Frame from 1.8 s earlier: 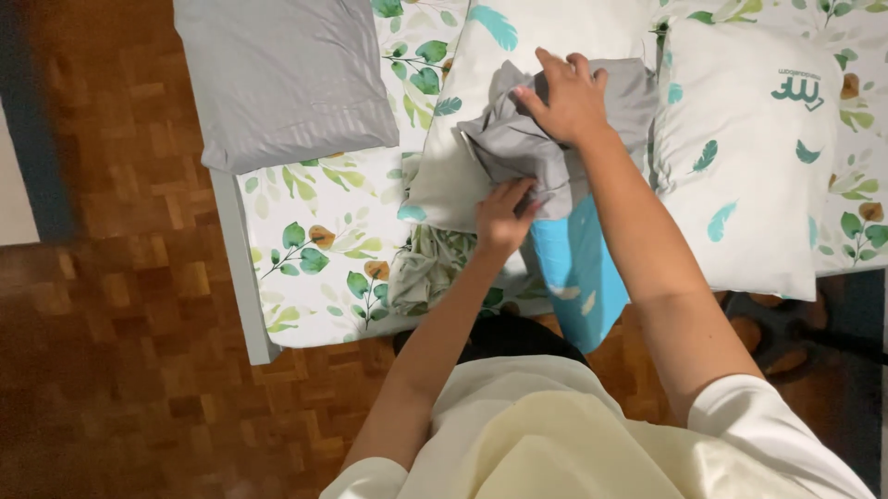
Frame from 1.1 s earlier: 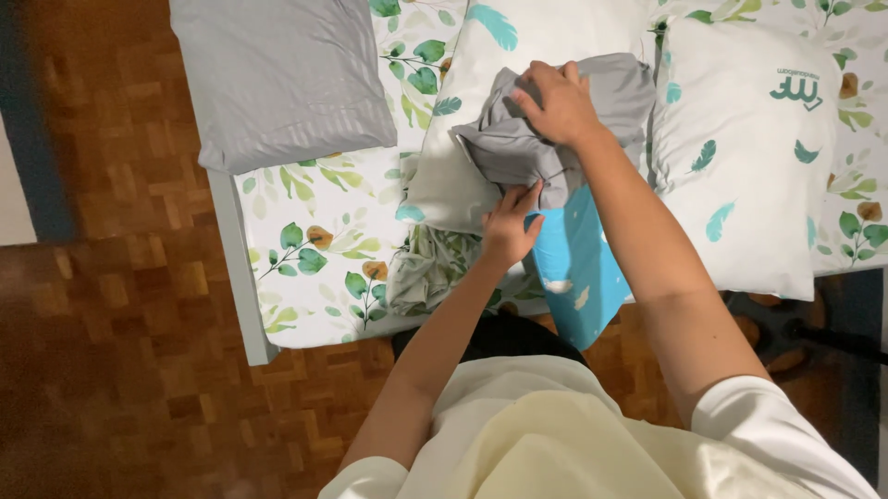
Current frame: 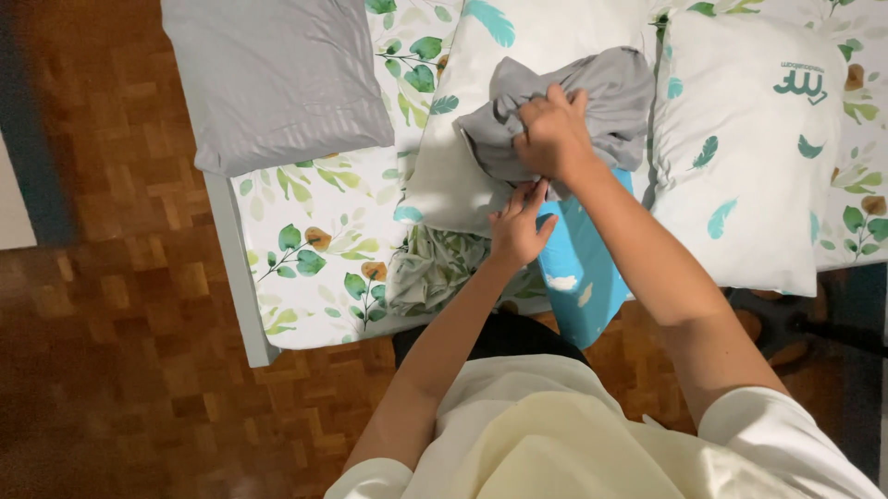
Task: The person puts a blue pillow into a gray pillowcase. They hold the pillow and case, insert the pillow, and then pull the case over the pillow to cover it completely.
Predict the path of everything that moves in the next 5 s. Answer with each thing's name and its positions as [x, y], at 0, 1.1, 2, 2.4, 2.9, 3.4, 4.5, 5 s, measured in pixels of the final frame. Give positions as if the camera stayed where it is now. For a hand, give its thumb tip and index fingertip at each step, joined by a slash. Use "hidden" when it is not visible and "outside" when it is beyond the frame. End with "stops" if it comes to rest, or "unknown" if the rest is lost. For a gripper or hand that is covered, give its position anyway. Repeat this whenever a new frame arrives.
blue cloud-print pillow: [577, 256] [576, 268] [599, 266] [602, 272] [589, 351] [541, 346] [457, 284] [479, 322]
gray pillowcase: [562, 111] [582, 131] [548, 159] [544, 160] [507, 201] [460, 220] [412, 145] [444, 186]
left hand: [552, 221]/[543, 182] [521, 207]/[511, 197] [488, 248]/[486, 231] [495, 246]/[487, 234] [504, 270]/[490, 265] [460, 266]/[445, 239] [406, 157]/[399, 125] [431, 221]/[436, 198]
right hand: [525, 134]/[524, 122] [564, 190]/[553, 179] [527, 256]/[525, 229] [530, 232]/[525, 224] [560, 275]/[562, 250] [495, 264]/[502, 239] [417, 164]/[437, 145] [486, 233]/[482, 214]

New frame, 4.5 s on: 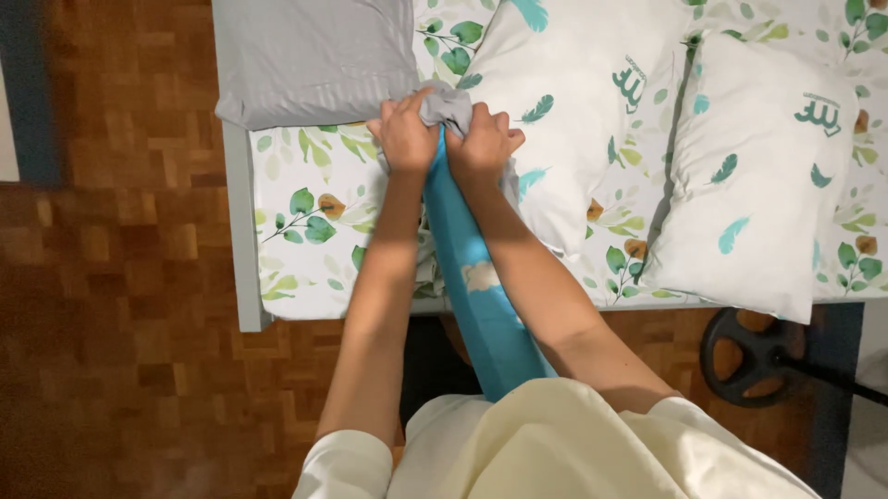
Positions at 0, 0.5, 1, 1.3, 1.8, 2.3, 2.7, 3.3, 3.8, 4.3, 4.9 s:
blue cloud-print pillow: [472, 256] [495, 291] [489, 320] [491, 322] [483, 312] [478, 310] [474, 303] [481, 296] [505, 282] [529, 294] [519, 292]
gray pillowcase: [444, 111] [476, 150] [484, 179] [488, 175] [486, 159] [486, 170] [494, 175] [503, 160] [518, 125] [522, 130] [509, 130]
left hand: [434, 124]/[432, 90] [458, 185]/[467, 161] [450, 232]/[480, 211] [462, 248]/[491, 223] [455, 232]/[483, 212] [455, 246]/[490, 198] [483, 148]/[491, 134] [491, 147]/[493, 132] [505, 126]/[508, 106] [519, 174]/[525, 151] [495, 166]/[501, 151]
right hand: [447, 129]/[471, 112] [511, 204]/[510, 182] [504, 271]/[520, 264] [526, 189]/[528, 180] [510, 169]/[524, 180] [503, 201]/[511, 212] [505, 210]/[513, 218] [522, 177]/[528, 184] [539, 93]/[544, 84] [551, 96]/[552, 94] [535, 107]/[531, 92]

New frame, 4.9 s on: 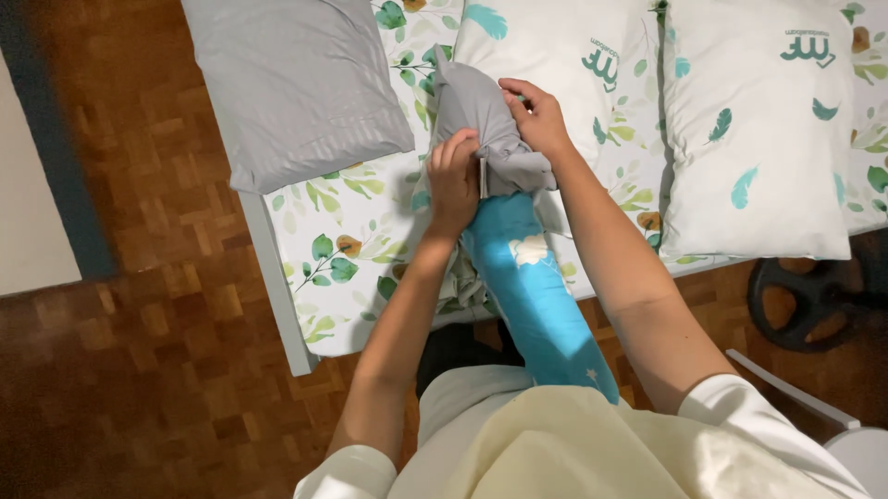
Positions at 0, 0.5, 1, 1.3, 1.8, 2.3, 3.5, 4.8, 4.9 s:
blue cloud-print pillow: [527, 273] [510, 283] [499, 276] [504, 283] [504, 270] [495, 274] [491, 291] [486, 278] [486, 275]
gray pillowcase: [486, 125] [473, 139] [454, 144] [460, 145] [451, 138] [443, 145] [461, 164] [441, 153] [438, 150]
left hand: [478, 159]/[481, 143] [447, 160]/[453, 147] [432, 123]/[422, 114] [447, 135]/[446, 134] [430, 127]/[427, 111] [428, 118]/[414, 126] [464, 157]/[457, 162] [423, 129]/[416, 137] [415, 124]/[411, 130]
right hand: [507, 99]/[500, 86] [500, 108]/[498, 113] [476, 139]/[477, 142] [464, 108]/[460, 92] [468, 99]/[465, 100] [452, 117]/[453, 118] [465, 108]/[470, 100] [454, 128]/[445, 112] [449, 129]/[445, 117]

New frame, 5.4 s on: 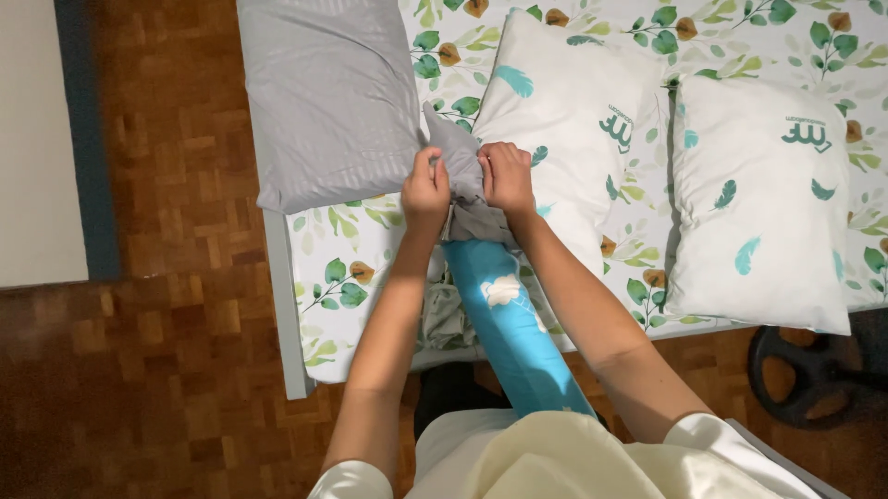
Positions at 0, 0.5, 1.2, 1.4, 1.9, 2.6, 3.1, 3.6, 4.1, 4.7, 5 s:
blue cloud-print pillow: [505, 310] [507, 311] [495, 313] [497, 312] [496, 311] [493, 327] [489, 330] [506, 319] [556, 333] [553, 333] [539, 332]
gray pillowcase: [465, 183] [469, 184] [463, 190] [462, 194] [468, 197] [464, 212] [463, 208] [462, 179] [492, 173] [510, 173] [510, 179]
left hand: [445, 162]/[443, 154] [455, 152]/[448, 157] [457, 162]/[452, 163] [451, 164]/[447, 164] [470, 166]/[461, 168] [447, 183]/[438, 194] [443, 180]/[436, 177] [425, 167]/[441, 180] [516, 198]/[512, 216] [539, 196]/[529, 212] [508, 170]/[500, 171]
right hand: [477, 157]/[477, 158] [480, 153]/[477, 150] [478, 166]/[480, 173] [459, 166]/[462, 153] [468, 160]/[473, 161] [478, 200]/[483, 185] [478, 203]/[484, 195] [485, 173]/[491, 173] [521, 161]/[516, 117] [550, 141]/[557, 158] [536, 152]/[541, 181]

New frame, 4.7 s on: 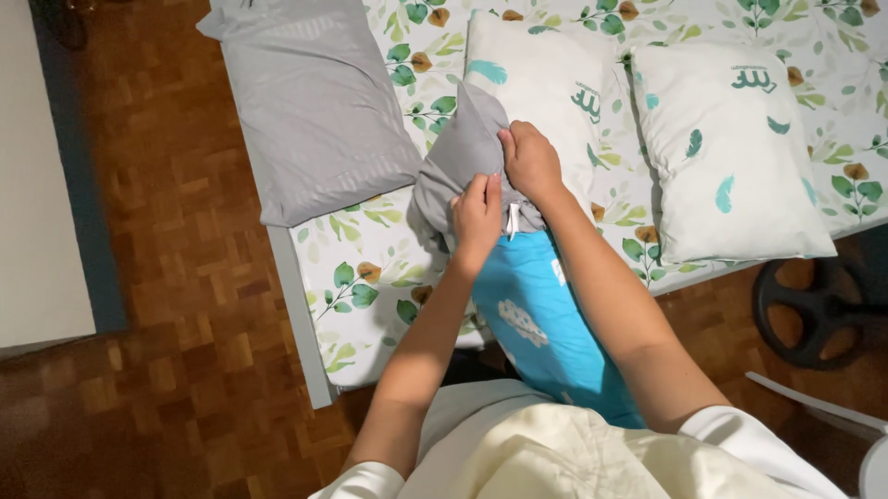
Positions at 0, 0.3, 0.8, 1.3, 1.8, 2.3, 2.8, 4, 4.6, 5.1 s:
blue cloud-print pillow: [538, 305] [527, 309] [514, 299] [515, 300] [506, 295] [533, 290] [538, 256] [562, 279] [556, 287] [566, 276]
gray pillowcase: [469, 164] [472, 171] [451, 171] [448, 178] [437, 174] [469, 160] [509, 171] [599, 161] [616, 167] [628, 157]
left hand: [499, 178]/[493, 195] [468, 162]/[462, 165] [466, 177]/[462, 179] [465, 188]/[466, 187] [445, 187]/[439, 185] [504, 196]/[503, 167] [422, 178]/[396, 157] [529, 214]/[531, 201] [554, 221]/[551, 219] [569, 225]/[575, 198]
right hand: [500, 128]/[511, 144] [490, 142]/[501, 168] [491, 150]/[484, 146] [477, 146]/[467, 143] [474, 173]/[468, 167] [502, 177]/[522, 156] [588, 166]/[584, 159] [550, 217]/[563, 205] [573, 233]/[598, 195] [587, 220]/[604, 208]

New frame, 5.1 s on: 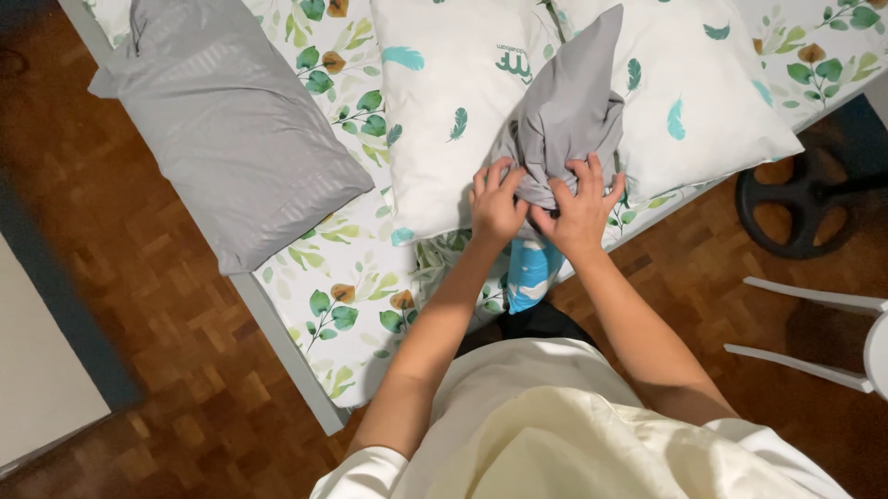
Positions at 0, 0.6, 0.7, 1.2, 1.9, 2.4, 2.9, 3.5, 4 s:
blue cloud-print pillow: [530, 261] [532, 264] [534, 265] [529, 267] [529, 264] [526, 264] [523, 255] [516, 245] [518, 238]
gray pillowcase: [566, 118] [560, 133] [557, 134] [550, 138] [552, 134] [553, 128] [555, 119] [535, 108] [523, 106]
left hand: [524, 202]/[524, 173] [513, 218]/[510, 207] [496, 202]/[503, 202] [514, 175]/[500, 147] [500, 178]/[494, 179] [523, 177]/[504, 177] [514, 168]/[497, 158] [490, 153]/[485, 155] [449, 132]/[449, 129]
right hand: [536, 200]/[550, 183] [558, 149]/[568, 157] [561, 151]/[567, 158] [559, 157]/[555, 165] [566, 147]/[561, 156] [559, 149]/[554, 157] [558, 144]/[552, 151] [522, 194]/[515, 169] [528, 184]/[519, 163]

